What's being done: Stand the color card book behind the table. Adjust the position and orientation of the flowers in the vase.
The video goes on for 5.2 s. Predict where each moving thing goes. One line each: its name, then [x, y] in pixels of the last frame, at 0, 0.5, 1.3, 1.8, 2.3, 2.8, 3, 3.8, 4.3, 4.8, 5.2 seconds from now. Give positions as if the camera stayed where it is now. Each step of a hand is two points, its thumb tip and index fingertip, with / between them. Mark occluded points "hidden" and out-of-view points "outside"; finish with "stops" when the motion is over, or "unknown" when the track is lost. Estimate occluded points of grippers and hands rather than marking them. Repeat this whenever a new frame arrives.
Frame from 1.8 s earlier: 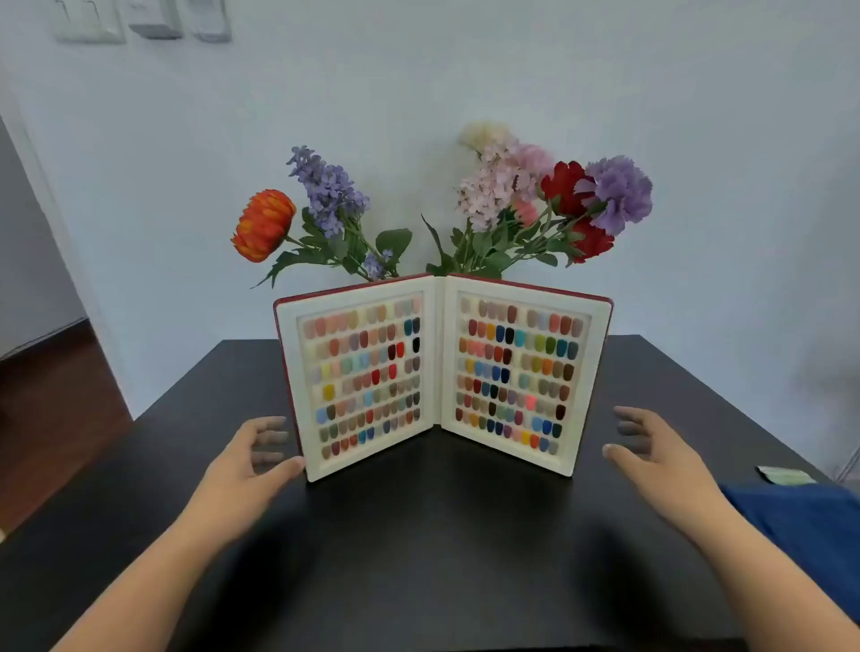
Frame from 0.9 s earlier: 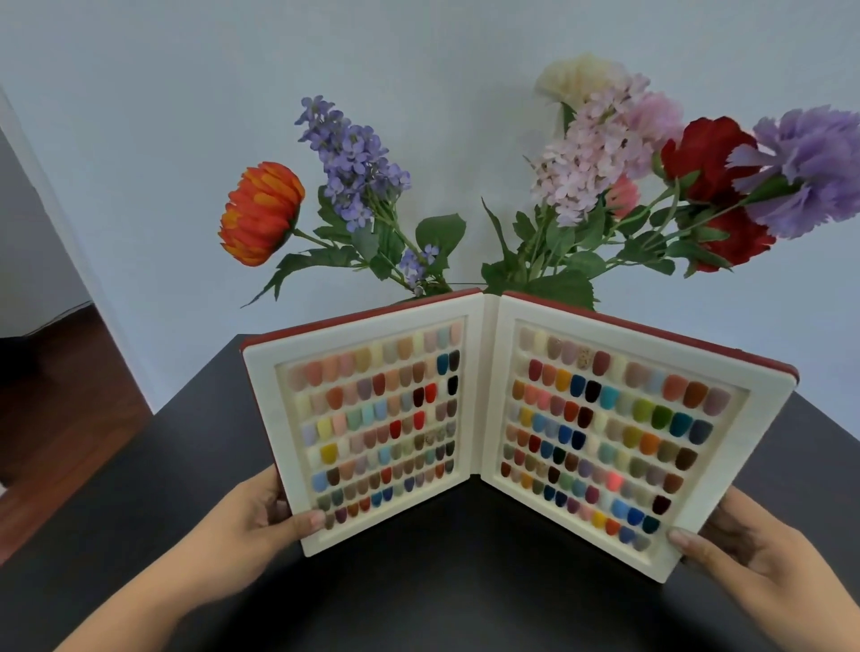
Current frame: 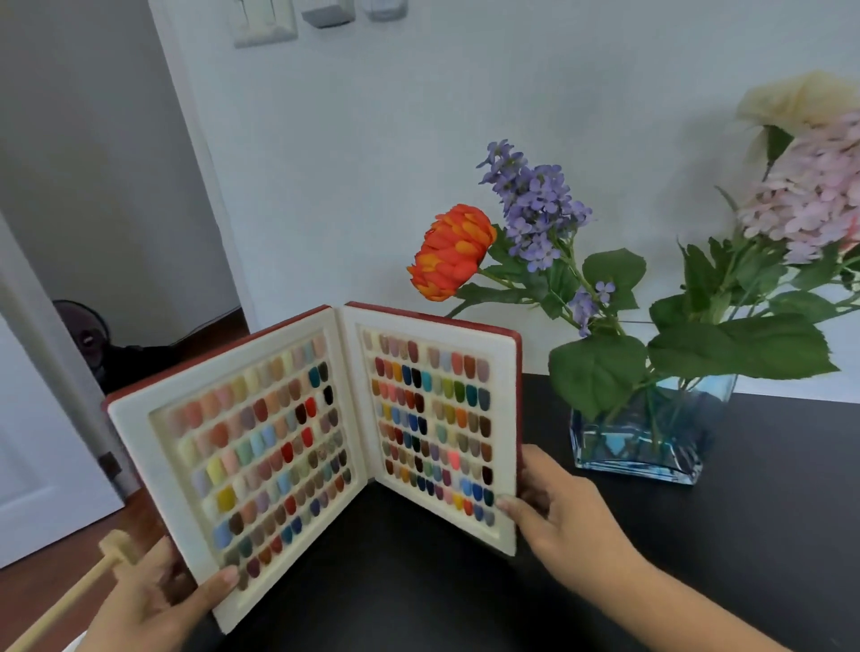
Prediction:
nail color card book: [352, 428] [308, 391] [371, 343] [412, 329] [433, 325] stops
left hand: [237, 583]/[230, 511] [242, 523]/[230, 480] [319, 440]/[304, 404] [347, 409]/[337, 384] [370, 413]/[360, 401] [368, 403]/[362, 390] [365, 401]/[360, 389] [360, 414]/[348, 407] [431, 444]/[430, 437] [574, 426]/[570, 406] [531, 354]/[532, 327]
right hand: [494, 503]/[488, 455] [446, 396]/[439, 358] [487, 371]/[483, 338] [517, 368]/[523, 353] [528, 368]/[536, 369] [520, 391]/[533, 373] [521, 391]/[535, 371] [523, 401]/[544, 379] [502, 443]/[475, 428] [746, 472]/[717, 453] [852, 388]/[842, 359]

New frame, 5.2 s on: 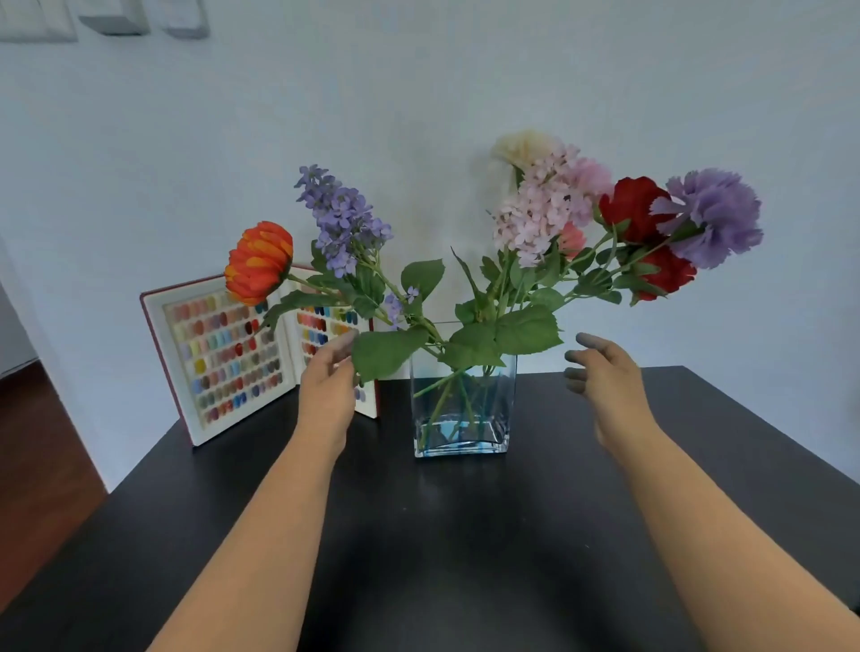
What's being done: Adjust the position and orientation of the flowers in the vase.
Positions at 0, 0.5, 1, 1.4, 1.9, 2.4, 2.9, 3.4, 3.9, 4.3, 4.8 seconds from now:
orange flower: [259, 262] [259, 262] [264, 246] [311, 192] [361, 187] [391, 159] [357, 155] [327, 191] [307, 207] [290, 197] [276, 191]
purple lilac sprig: [343, 219] [343, 219] [352, 213] [392, 198] [418, 189] [448, 179] [422, 171] [396, 187] [379, 191] [390, 169] [488, 23]
pale pink lilac sprig: [537, 208] [537, 208] [526, 207] [533, 205] [512, 200] [532, 204] [538, 216] [520, 200] stops
red rose: [662, 269] [662, 269] [664, 264] [647, 215] [604, 171] [613, 170] [622, 222] [629, 247] stops
red rose: [634, 208] [634, 208] [629, 203] [596, 165] [534, 147] [538, 150] [564, 173] [607, 187] stops
purple carnation: [711, 216] [711, 216] [704, 202] [666, 139] [593, 103] [615, 103] [645, 169] [704, 240] stops
cream flower: [527, 148] [527, 148] [527, 147] [512, 158] [515, 161] [517, 165] [519, 168] [548, 179] stops
pink carnation: [587, 180] [587, 180] [583, 181] [590, 195] [599, 213] [601, 211] hidden hidden hidden hidden hidden
left hand: [358, 359]/[359, 334] [360, 302]/[359, 307] [356, 299]/[359, 300] [377, 274]/[380, 260] [449, 276]/[401, 254] [437, 267]/[414, 235] [422, 262]/[409, 241] [404, 283]/[401, 270] [386, 284]/[385, 281] [377, 272]/[380, 274] [371, 272]/[360, 256]
right hand: [579, 355]/[574, 335] [573, 300]/[573, 295] [577, 289]/[577, 293] [565, 263]/[558, 246] [545, 256]/[537, 233] [544, 259]/[543, 222] [544, 280]/[547, 269] [551, 337]/[567, 333] [407, 261]/[402, 262] [417, 263]/[429, 274] [460, 134]/[477, 149]

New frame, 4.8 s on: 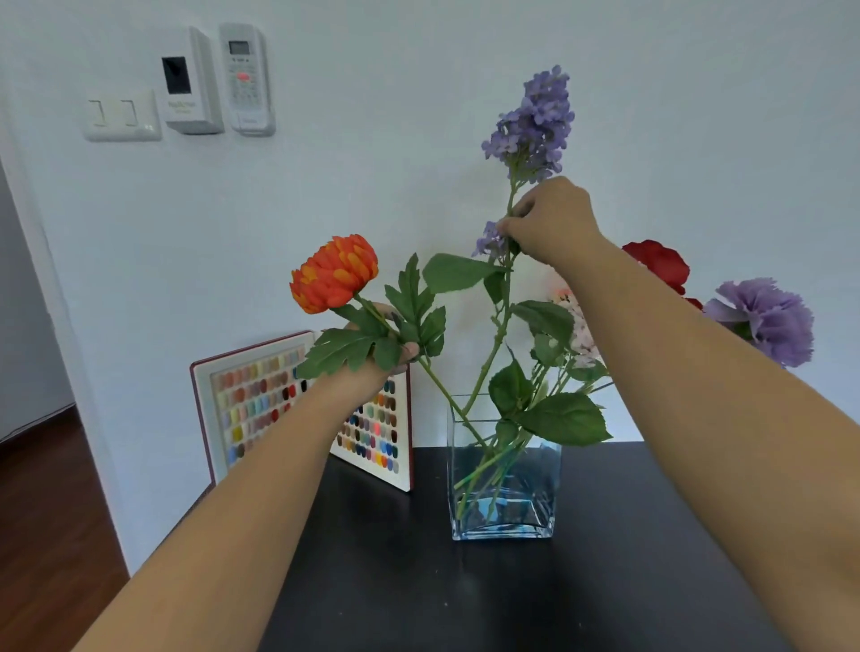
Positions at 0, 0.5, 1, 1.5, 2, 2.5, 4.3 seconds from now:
orange flower: [333, 273] [364, 260] [406, 239] [390, 242] [382, 244] [371, 249] [420, 247]
purple lilac sprig: [533, 125] [478, 176] [464, 222] [444, 231] [481, 265] [478, 256] [474, 255]
left hand: [417, 348]/[405, 330] [402, 351]/[388, 359] [421, 341]/[420, 342] [403, 342]/[400, 358] [417, 332]/[417, 328] [416, 335]/[414, 330] [443, 342]/[442, 330]
right hand: [506, 219]/[521, 232] [464, 266]/[487, 276] [466, 310]/[472, 319] [459, 318]/[475, 319] [475, 338]/[479, 344] [466, 334]/[463, 326] [487, 332]/[488, 328]

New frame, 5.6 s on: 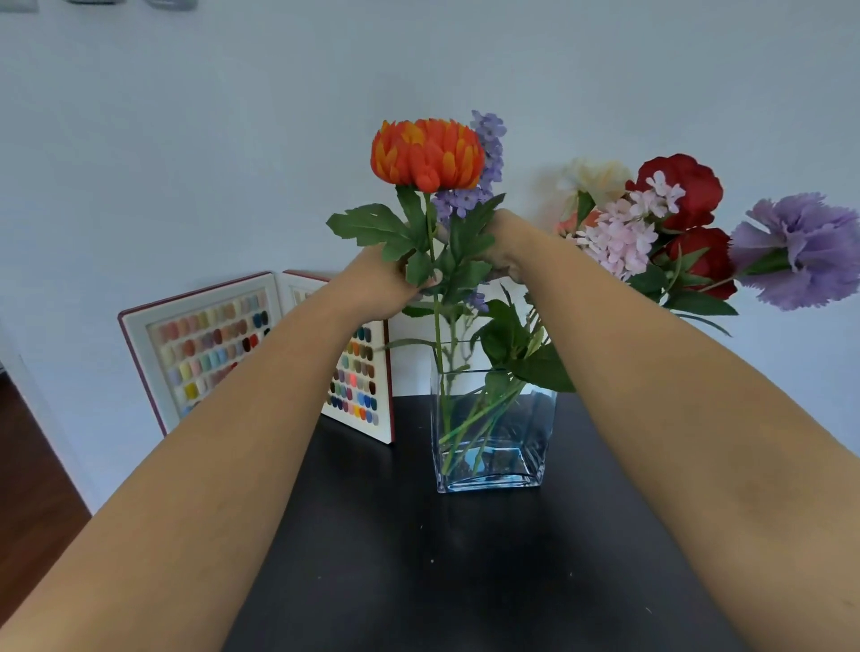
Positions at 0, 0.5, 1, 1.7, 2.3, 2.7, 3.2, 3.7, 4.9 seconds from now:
orange flower: [427, 155] [424, 170] [410, 186] [434, 211] [436, 211] [424, 210] [423, 214] [402, 216] [425, 224]
purple lilac sprig: [477, 168] [477, 189] [472, 197] [502, 187] [520, 193] stops
pale pink lilac sprig: [625, 231] [625, 231] [625, 231] [625, 231] [608, 243] [538, 160] [513, 175] [481, 152] [488, 190]
left hand: [439, 275]/[431, 275] [441, 281]/[436, 284] [436, 293]/[435, 291] [454, 317]/[453, 316] [448, 321]/[439, 308] [442, 310]/[429, 308] [439, 313]/[430, 310] [436, 324]/[420, 314] [439, 262]/[381, 188]
right hand: [458, 264]/[466, 246] [477, 270]/[476, 262] [478, 268]/[467, 268] [478, 244]/[485, 237] [544, 332]/[554, 309] [515, 259]/[517, 268] [488, 266]/[489, 273] [471, 249]/[475, 255] [471, 295]/[470, 297]

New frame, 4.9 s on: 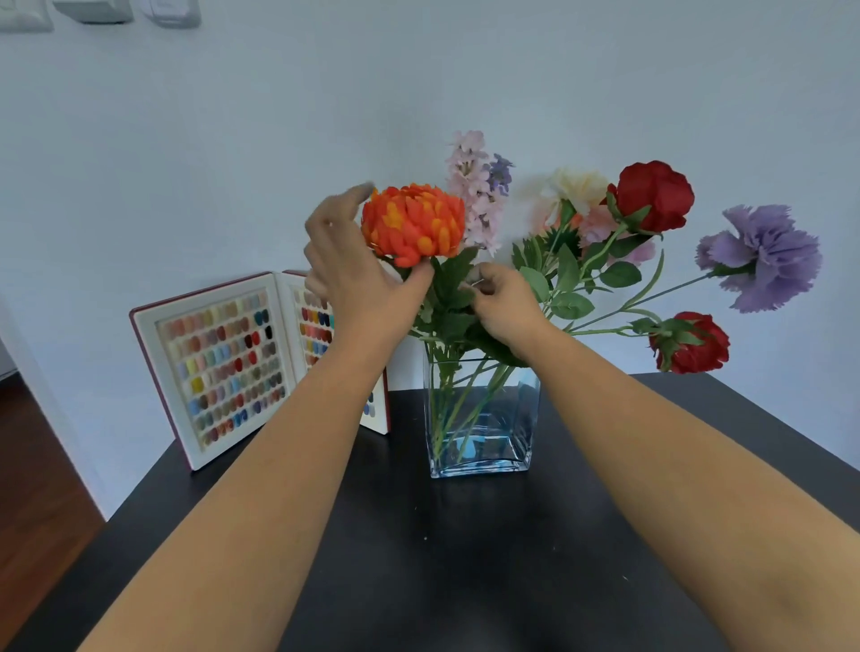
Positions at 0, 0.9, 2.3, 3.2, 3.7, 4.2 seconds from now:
orange flower: [413, 224] [394, 216] [380, 218] [382, 219] stops
pale pink lilac sprig: [472, 192] [466, 195] [449, 196] [455, 196] [471, 198] [478, 200]
red rose: [691, 343] [691, 343] [691, 343] outside hidden outside
left hand: [426, 258]/[372, 192] [411, 258]/[462, 228] [416, 283]/[439, 273] [416, 280]/[436, 272] [418, 288]/[445, 274] [417, 299]/[445, 275]
right hand: [459, 290]/[458, 292] [441, 281]/[452, 285] [590, 345]/[581, 350] [747, 322]/[745, 320] [810, 285]/[802, 273] [598, 161]/[585, 153]

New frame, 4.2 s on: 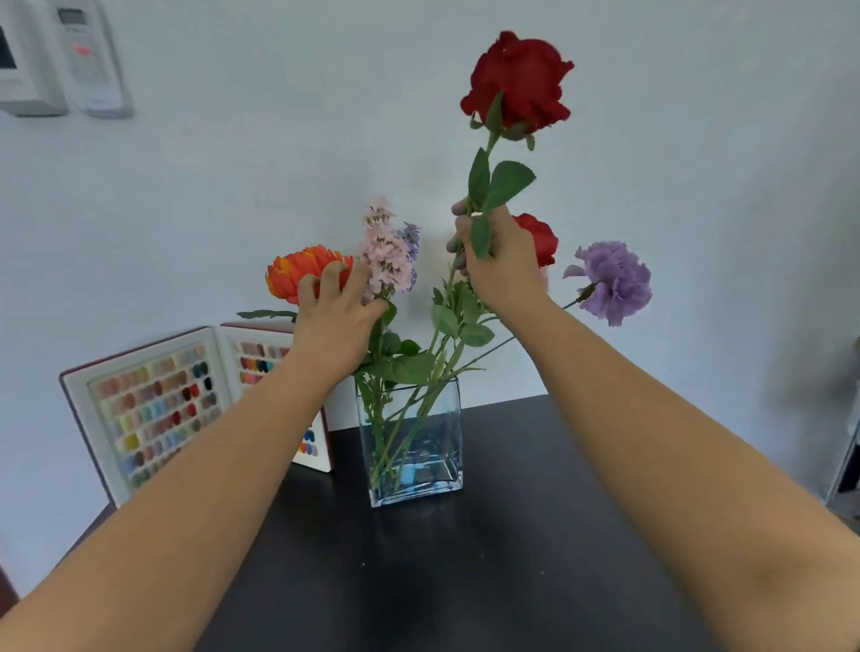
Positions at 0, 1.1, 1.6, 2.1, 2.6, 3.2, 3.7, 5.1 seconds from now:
orange flower: [308, 273] [288, 276] [293, 276] [295, 278] [289, 279] [288, 279] [277, 282] [287, 281]
pale pink lilac sprig: [386, 251] [372, 247] [345, 243] [356, 245] [346, 250] [340, 252] [323, 235] [322, 243]
red rose: [519, 85] [415, 233] [387, 241] [395, 240] [387, 241] [382, 242] [370, 246] [382, 260]
red rose: [536, 239] [536, 239] [536, 239] [536, 239] [536, 239] [536, 239] [536, 239] [525, 214]
purple carnation: [613, 281] [613, 281] [613, 281] [613, 281] [565, 123] [425, 185] [401, 218] [383, 222]
left hand: [340, 339]/[364, 317] [375, 294]/[379, 285] [367, 320]/[382, 313] [361, 324]/[369, 319] [372, 323]/[372, 315] [363, 330]/[367, 318] [365, 275]/[378, 251] [352, 309]/[381, 290]
right hand: [464, 219]/[453, 214] [411, 321]/[404, 327] [410, 335]/[411, 343] [500, 358]/[504, 347] [483, 255]/[477, 269] [417, 299]/[425, 315] [406, 327]/[419, 338] [459, 322]/[465, 338]

